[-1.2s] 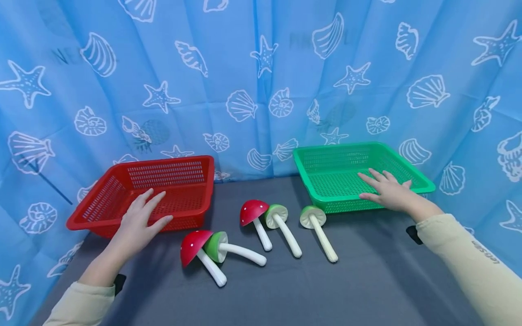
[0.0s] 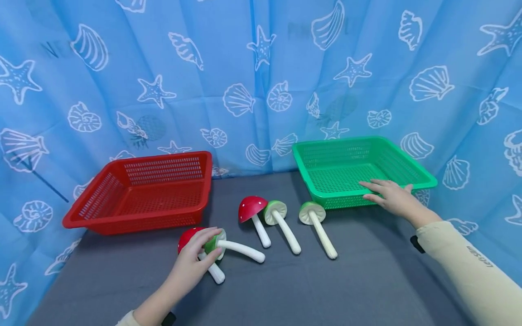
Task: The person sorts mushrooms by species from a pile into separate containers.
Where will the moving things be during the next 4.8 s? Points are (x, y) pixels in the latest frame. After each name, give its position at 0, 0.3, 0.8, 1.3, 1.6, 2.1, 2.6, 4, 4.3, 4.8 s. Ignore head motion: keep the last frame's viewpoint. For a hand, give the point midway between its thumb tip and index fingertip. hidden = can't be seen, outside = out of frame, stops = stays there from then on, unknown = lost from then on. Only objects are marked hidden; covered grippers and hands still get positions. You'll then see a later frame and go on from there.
green-capped toy mushroom: (228, 244) (228, 244) (228, 244) (228, 244) (228, 245) (233, 240) (245, 219) (290, 168) (297, 166) (307, 161)
left hand: (229, 239) (236, 247) (244, 256) (242, 255) (242, 248) (249, 245) (261, 225) (303, 173) (309, 170) (317, 164)

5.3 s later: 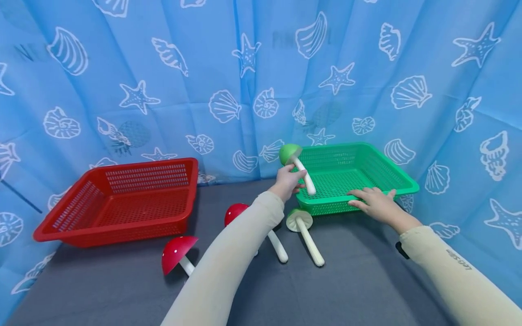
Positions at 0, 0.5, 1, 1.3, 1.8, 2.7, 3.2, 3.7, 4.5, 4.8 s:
green-capped toy mushroom: (297, 163) (306, 169) (360, 183) stops
green-capped toy mushroom: (273, 237) (273, 237) (273, 237) (273, 237) (273, 237) (264, 229) (266, 228) (269, 217) (279, 196) (283, 190)
left hand: (305, 167) (310, 168) (299, 176) (290, 187) (274, 210) (268, 229) (275, 229) (278, 220) (287, 200) (289, 193)

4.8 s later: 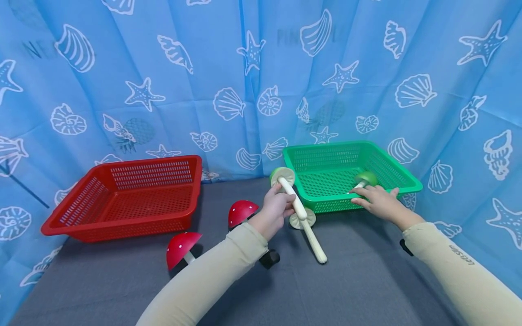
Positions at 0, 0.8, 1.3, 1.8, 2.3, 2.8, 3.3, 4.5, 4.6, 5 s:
green-capped toy mushroom: (287, 187) (296, 175) (303, 172) (307, 170) (333, 187) stops
left hand: (293, 190) (302, 178) (308, 174) (316, 172) (305, 176) (299, 195) (301, 212) (309, 229) stops

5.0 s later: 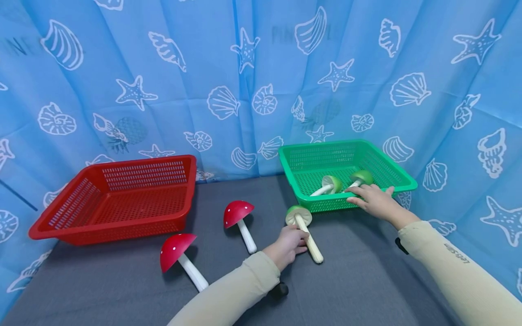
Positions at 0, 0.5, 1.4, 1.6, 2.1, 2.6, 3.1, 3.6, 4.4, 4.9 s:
green-capped toy mushroom with cream stem: (303, 227) (303, 227) (284, 212) (282, 207) (283, 188) (292, 176) (300, 164) (320, 176) stops
left hand: (308, 230) (308, 231) (290, 215) (288, 209) (289, 191) (298, 179) (305, 171) (300, 176) (234, 178) (178, 186)
right hand: (351, 196) (351, 196) (351, 196) (351, 196) (351, 196) (351, 196) (350, 196) (351, 196) (350, 193) (342, 181)

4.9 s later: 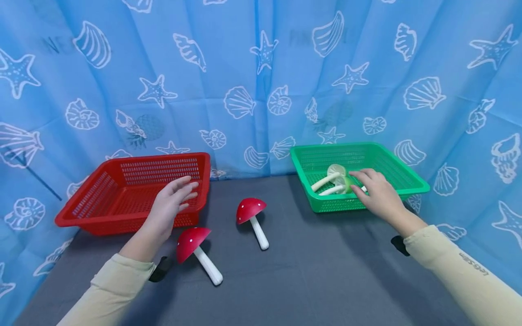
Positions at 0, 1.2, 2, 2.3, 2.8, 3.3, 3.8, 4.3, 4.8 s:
red-capped toy mushroom with shorter stem: (253, 218) (253, 218) (253, 218) (253, 218) (253, 218) (253, 218) (250, 217) (251, 204) (247, 192)
left hand: (197, 181) (173, 210) stops
right hand: (355, 182) (321, 190) (294, 205) (286, 211) (275, 215) (264, 215) (260, 218) (260, 207) (255, 195)

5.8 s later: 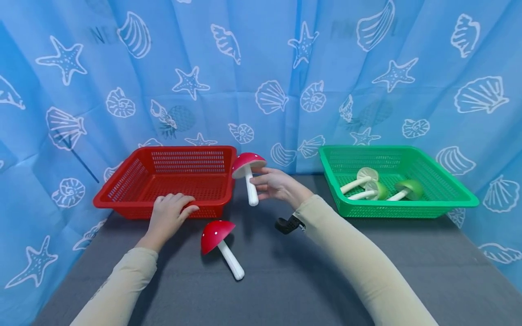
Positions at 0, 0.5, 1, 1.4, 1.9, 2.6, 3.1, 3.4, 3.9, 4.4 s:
red-capped toy mushroom with shorter stem: (249, 173) (234, 167) (224, 169) (194, 176) stops
red-capped toy mushroom with longer stem: (222, 244) (222, 244) (222, 244) (222, 244) (222, 244) (222, 244) (222, 244) (222, 244) (223, 244) (233, 233)
right hand: (254, 174) (239, 169) (233, 168) (237, 173) (257, 194) (251, 227) (239, 238) (231, 240) (230, 243) (239, 233)

